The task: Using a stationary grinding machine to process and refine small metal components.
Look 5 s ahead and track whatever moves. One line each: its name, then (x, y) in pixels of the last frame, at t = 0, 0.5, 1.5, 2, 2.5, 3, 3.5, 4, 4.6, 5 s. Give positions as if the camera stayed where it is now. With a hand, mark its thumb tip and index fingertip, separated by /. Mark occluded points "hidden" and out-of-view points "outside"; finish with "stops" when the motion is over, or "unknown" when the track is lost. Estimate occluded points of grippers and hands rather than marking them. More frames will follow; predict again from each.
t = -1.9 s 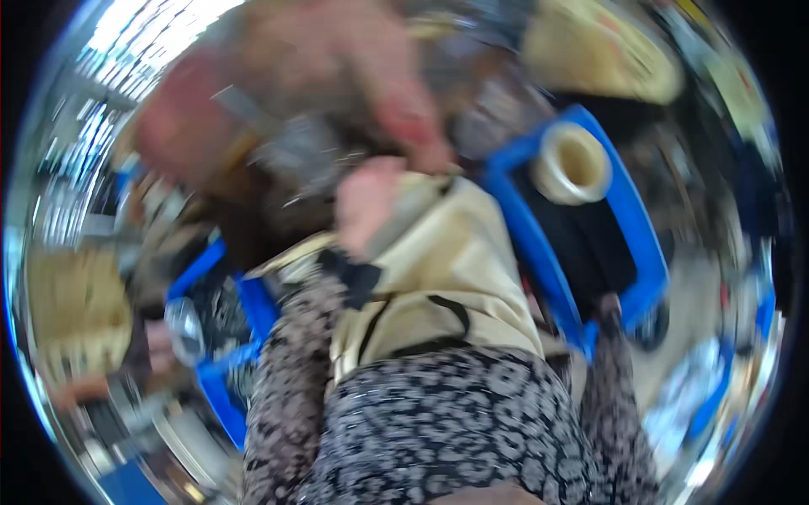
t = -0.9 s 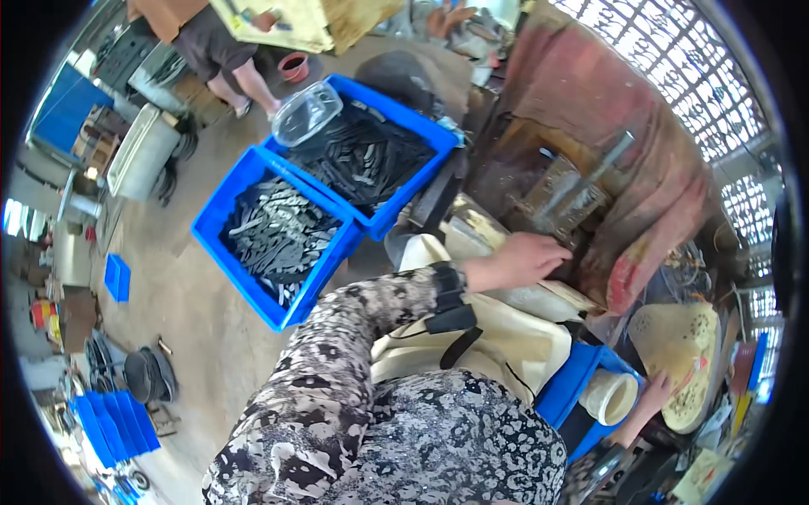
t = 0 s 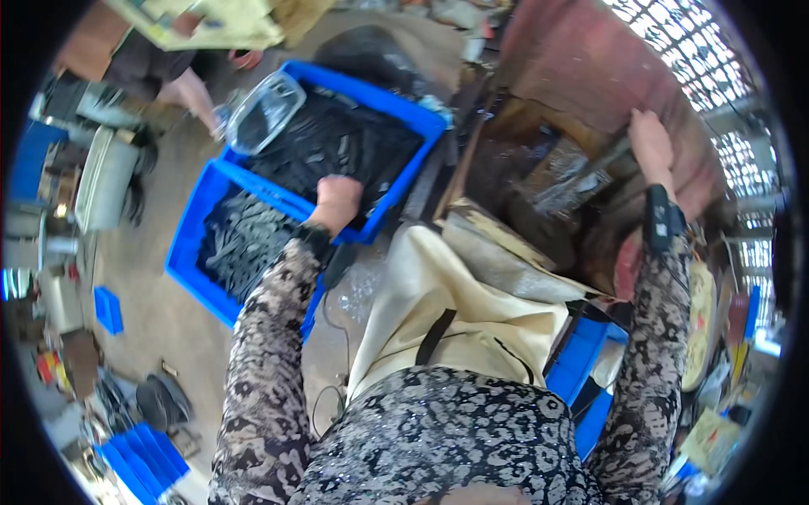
metal clamp fixture with lever handle: (579, 177) (583, 178) (582, 224) (576, 244) (579, 249) (579, 249) (579, 249) (574, 247) (574, 223) (575, 177)
dark flat metal blade: hidden (354, 166) (550, 141) (568, 170) (584, 201) (548, 190) (551, 201) hidden hidden hidden
dark flat metal blade: hidden hidden hidden hidden (618, 215) (607, 234) (603, 231) (543, 328) (631, 227) (643, 117)
left hand: (351, 197)/(350, 200) (358, 166)/(365, 152) (522, 162)/(540, 157) (514, 186)/(509, 188) (560, 221)/(561, 218) (527, 179)/(546, 179) (529, 191)/(544, 195) (481, 164)/(494, 157) (400, 232)/(406, 226) (289, 226)/(291, 213)
right hand: (634, 112)/(643, 122) (638, 106)/(642, 117) (588, 244)/(603, 244) (527, 316)/(547, 303) (600, 216)/(591, 209) (604, 247)/(606, 243) (599, 246)/(603, 242) (544, 324)/(556, 304) (622, 223)/(631, 208) (637, 121)/(646, 115)

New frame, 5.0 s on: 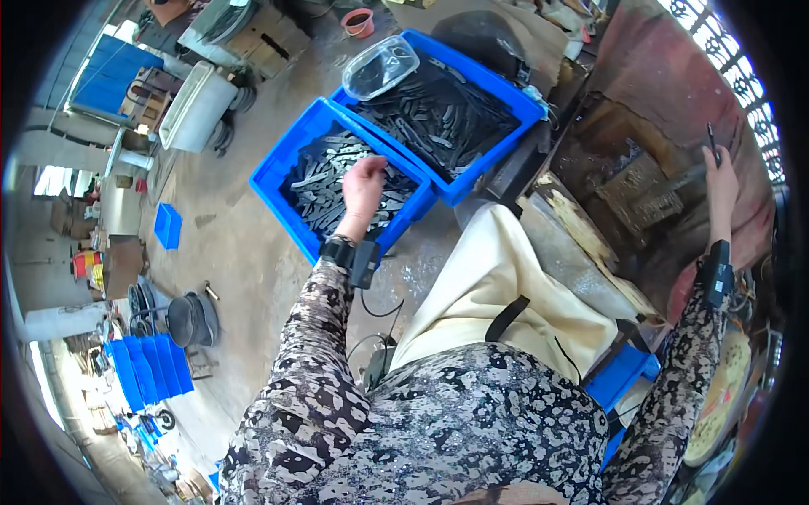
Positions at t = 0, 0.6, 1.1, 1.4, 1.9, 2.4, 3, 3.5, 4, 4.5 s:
dark flat metal blade: (713, 144) (710, 136) (674, 243) (660, 244) (663, 241) (663, 245) (660, 249) (662, 240) hidden hidden
gray flat metal blade: hidden hidden hidden hidden hidden hidden hidden (605, 163) (627, 173) (617, 179)
left hand: (378, 172)/(382, 160) (389, 161)/(394, 153) (450, 149)/(457, 144) (454, 155)/(458, 149) (337, 173)/(343, 165) (335, 192)/(339, 183) (357, 131)/(359, 130) (598, 178)/(603, 164) (607, 182)/(620, 167) (591, 195)/(618, 170)
right hand: (707, 146)/(716, 144) (706, 142)/(715, 143) (666, 253)/(659, 252) (657, 254)/(657, 254) (659, 254)/(661, 249) (658, 256)/(660, 252) (657, 259)/(657, 260) (659, 252)/(659, 253) unknown

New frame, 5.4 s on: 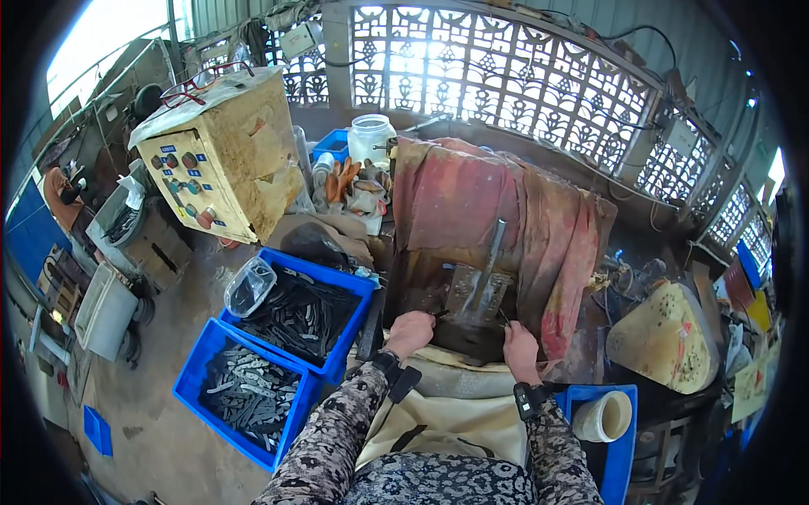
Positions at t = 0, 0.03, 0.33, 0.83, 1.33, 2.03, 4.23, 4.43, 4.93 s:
dark flat metal blade: (504, 318) (504, 318) (507, 320) (510, 323) (507, 217) (490, 212) (484, 214) stops
gray flat metal blade: (440, 314) (440, 315) (439, 315) (441, 314) (439, 313) (438, 311) (435, 315) (436, 315) (436, 298)

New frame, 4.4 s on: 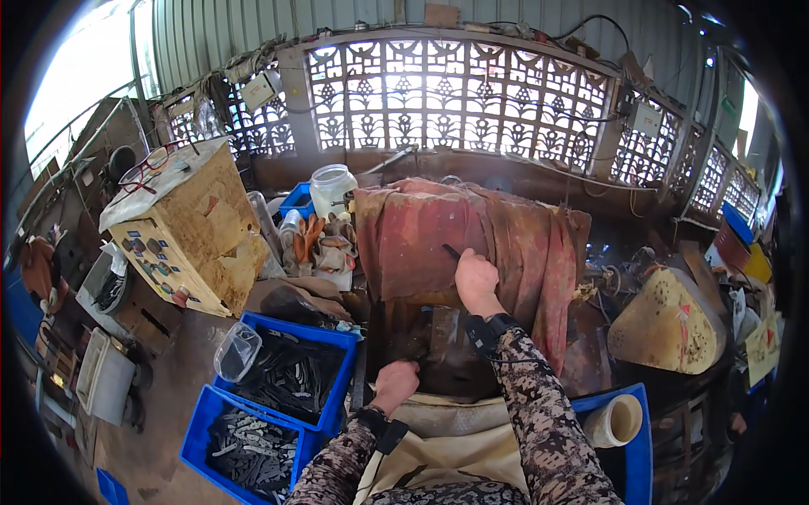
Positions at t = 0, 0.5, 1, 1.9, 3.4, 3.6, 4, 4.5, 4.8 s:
metal clamp fixture with lever handle: (453, 333) (450, 338) (460, 365) (467, 371) (460, 367) (449, 361) (464, 329) stops
dark flat metal blade: hidden hidden hidden (463, 382) (473, 423) (485, 335) (477, 248) (483, 274) (493, 339)
dark flat metal blade: (451, 254) (449, 255) (463, 288) (488, 352) (474, 425) (485, 337) (477, 247) (485, 272) (494, 338)
gray flat metal blade: (421, 360) (418, 344) (414, 328) hidden hidden hidden hidden hidden hidden
left hand: (411, 374)/(416, 370) (412, 378)/(413, 377) (406, 355)/(414, 348) (443, 376)/(438, 379) (420, 362)/(433, 349) (393, 372)/(401, 353) (406, 379)/(413, 369) (413, 375)/(410, 378) (413, 371)/(412, 376)

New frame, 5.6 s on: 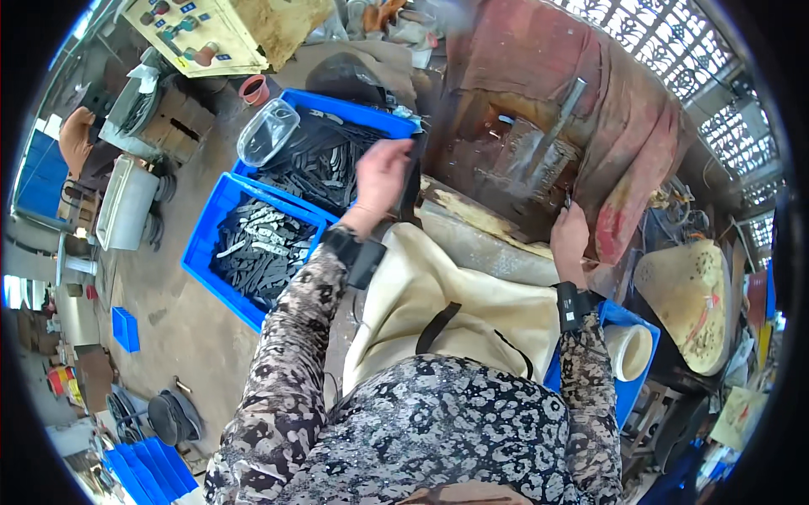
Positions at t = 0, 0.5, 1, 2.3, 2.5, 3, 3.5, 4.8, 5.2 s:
dark flat metal blade: (568, 201) (572, 202) (572, 197) hidden hidden hidden (580, 231) hidden (586, 416)
dark flat metal blade: (569, 201) (574, 202) (578, 198) hidden hidden hidden (580, 232) hidden (584, 425)
dark flat metal blade: hidden hidden (335, 159) (489, 151) hidden hidden hidden hidden hidden
left hand: (402, 157)/(410, 147) (347, 181)/(347, 182) (335, 177)/(332, 170) (471, 165)/(482, 163) (463, 160)/(473, 161) (457, 153)/(464, 155) (454, 152)/(461, 153) (456, 153)/(463, 154) (449, 150)/(455, 152)
right hand: (567, 211)/(571, 207) (569, 212)/(574, 212) (566, 209)/(564, 205) (558, 205)/(560, 209) (553, 207)/(556, 207) (548, 201)/(551, 198) (574, 252)/(578, 247) (541, 440)/(538, 443) (576, 419)/(578, 418)

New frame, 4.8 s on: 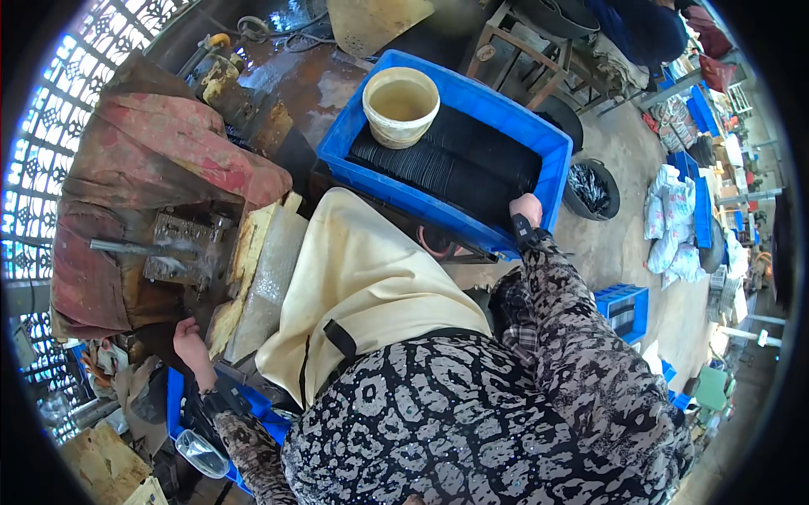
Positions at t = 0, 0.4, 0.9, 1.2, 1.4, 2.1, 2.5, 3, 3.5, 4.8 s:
metal clamp fixture with lever handle: (177, 251) (177, 251) (177, 251) (177, 251) (177, 251) (177, 251) (177, 251) (177, 251) (177, 251) (181, 270)
dark flat metal blade: hidden (485, 158) (446, 116) (478, 129) (492, 136) (541, 161) hidden hidden hidden hidden
dark flat metal blade: hidden (497, 160) (456, 115) hidden hidden hidden hidden hidden (486, 158) (97, 257)
right hand: (516, 202)/(520, 205) (487, 173)/(487, 169) (452, 131)/(451, 127) (410, 103)/(410, 102) (403, 100)/(404, 99) (527, 172)/(533, 170) (525, 175)/(529, 174) (525, 175)/(530, 175) (498, 176)/(499, 174) (100, 241)/(108, 235)

